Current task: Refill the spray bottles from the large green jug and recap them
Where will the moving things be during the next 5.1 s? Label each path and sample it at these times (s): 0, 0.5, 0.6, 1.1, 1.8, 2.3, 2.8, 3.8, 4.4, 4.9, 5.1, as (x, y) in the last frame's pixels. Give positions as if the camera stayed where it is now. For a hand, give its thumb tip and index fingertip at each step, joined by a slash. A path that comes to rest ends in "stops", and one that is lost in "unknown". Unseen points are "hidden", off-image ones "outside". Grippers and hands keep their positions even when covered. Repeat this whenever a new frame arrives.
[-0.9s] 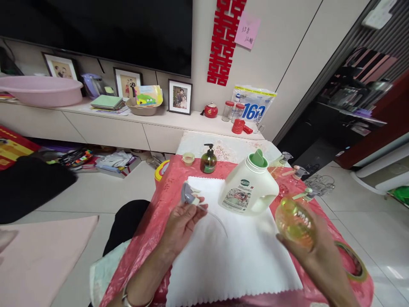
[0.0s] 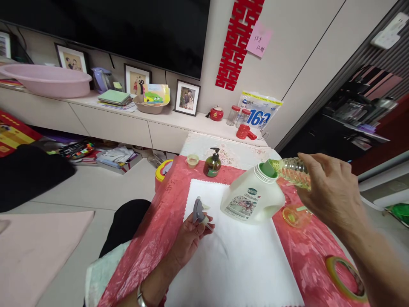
ribbed yellow spray bottle: (295, 172) (294, 170) (294, 170) (295, 168) (296, 164) (296, 162) (298, 162) (242, 250) (230, 254) (229, 258) (228, 270)
grey spray head with cream trigger: (200, 212) (200, 212) (200, 212) (200, 211) (200, 212) (199, 212) (200, 211) (182, 200) (204, 215) (206, 216) (208, 216)
left hand: (205, 223)/(205, 215) (205, 224)/(206, 215) (205, 223)/(206, 215) (205, 223)/(206, 216) (205, 224)/(206, 216) (205, 224)/(206, 216) (205, 224)/(206, 216) (192, 207)/(191, 203) (212, 232)/(212, 219) (213, 237)/(216, 222) (212, 241)/(217, 225)
right hand: (304, 180)/(301, 156) (310, 177)/(298, 154) (311, 176)/(299, 154) (312, 174)/(298, 153) (312, 167)/(294, 150) (315, 162)/(293, 149) (319, 164)/(301, 149) (240, 261)/(244, 228) (225, 267)/(233, 232) (231, 270)/(233, 238) (242, 260)/(225, 243)

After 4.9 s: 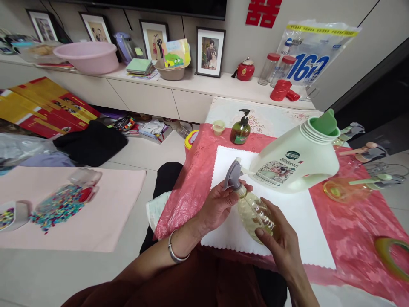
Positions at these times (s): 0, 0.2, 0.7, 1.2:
ribbed yellow spray bottle: (256, 216) (255, 225) (249, 212) (247, 211)
grey spray head with cream trigger: (234, 177) (236, 176) (225, 167) (222, 167)
left hand: (242, 195)/(245, 183) (241, 198)/(246, 186) (233, 185)/(234, 176) (230, 184)/(230, 175)
right hand: (258, 225)/(261, 200) (271, 220)/(251, 204) (264, 221)/(268, 197) (258, 226)/(267, 197)

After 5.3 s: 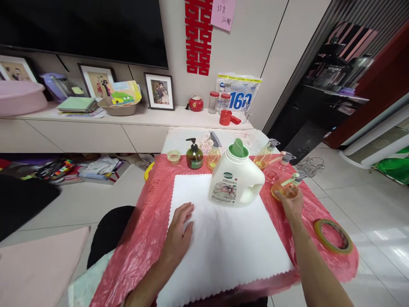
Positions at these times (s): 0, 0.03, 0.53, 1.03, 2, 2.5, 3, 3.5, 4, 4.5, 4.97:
smooth yellow spray bottle: (284, 191) (285, 192) (258, 227) (220, 278) (256, 247) (280, 158) (266, 149) (264, 147) (264, 143) (263, 141) (261, 138)
grey spray head with green trigger: (297, 178) (297, 178) (271, 198) (212, 245) (160, 192) (184, 205) stops
left hand: (189, 221)/(194, 207) (189, 222)/(195, 209) (224, 244)/(234, 232) (209, 281)/(215, 251) (162, 196)/(168, 192) (186, 211)/(191, 204) stops

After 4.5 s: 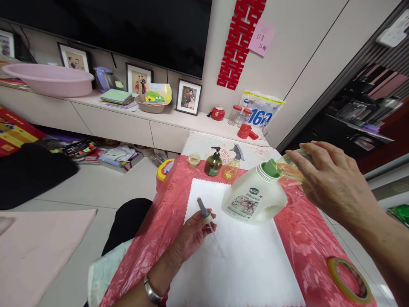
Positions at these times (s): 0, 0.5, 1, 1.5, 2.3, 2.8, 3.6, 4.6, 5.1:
smooth yellow spray bottle: (297, 165) (295, 163) (295, 162) (313, 228) (242, 255) (233, 256) (234, 257) (229, 257) (230, 259)
grey spray head with green trigger: (204, 210) (204, 209) (204, 210) (196, 205) (196, 204) (211, 215) (213, 217) (206, 212) (211, 216)
left hand: (206, 218)/(210, 211) (206, 218)/(210, 211) (206, 219)/(210, 211) (200, 211)/(201, 203) (203, 212)/(202, 201) (219, 231)/(219, 215) (219, 231)/(220, 217) (214, 227)/(215, 212) (216, 233)/(220, 218)
right hand: (310, 174)/(291, 153) (316, 175)/(289, 153) (307, 168)/(290, 154) (298, 243)/(307, 194) (239, 265)/(245, 231) (226, 265)/(237, 230) (235, 268)/(243, 238) (228, 270)/(237, 237) (231, 273)/(239, 239)

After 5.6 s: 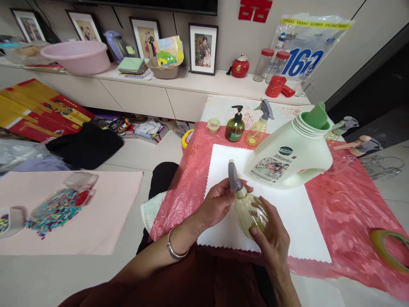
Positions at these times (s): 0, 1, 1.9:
smooth yellow spray bottle: (251, 215) (244, 207) (241, 211)
grey spray head with green trigger: (235, 178) (220, 169) (219, 170)
left hand: (240, 194)/(245, 182) (226, 179)/(226, 183) (225, 183)/(230, 176)
right hand: (252, 224)/(262, 199) (248, 224)/(263, 194) (261, 217)/(248, 195)

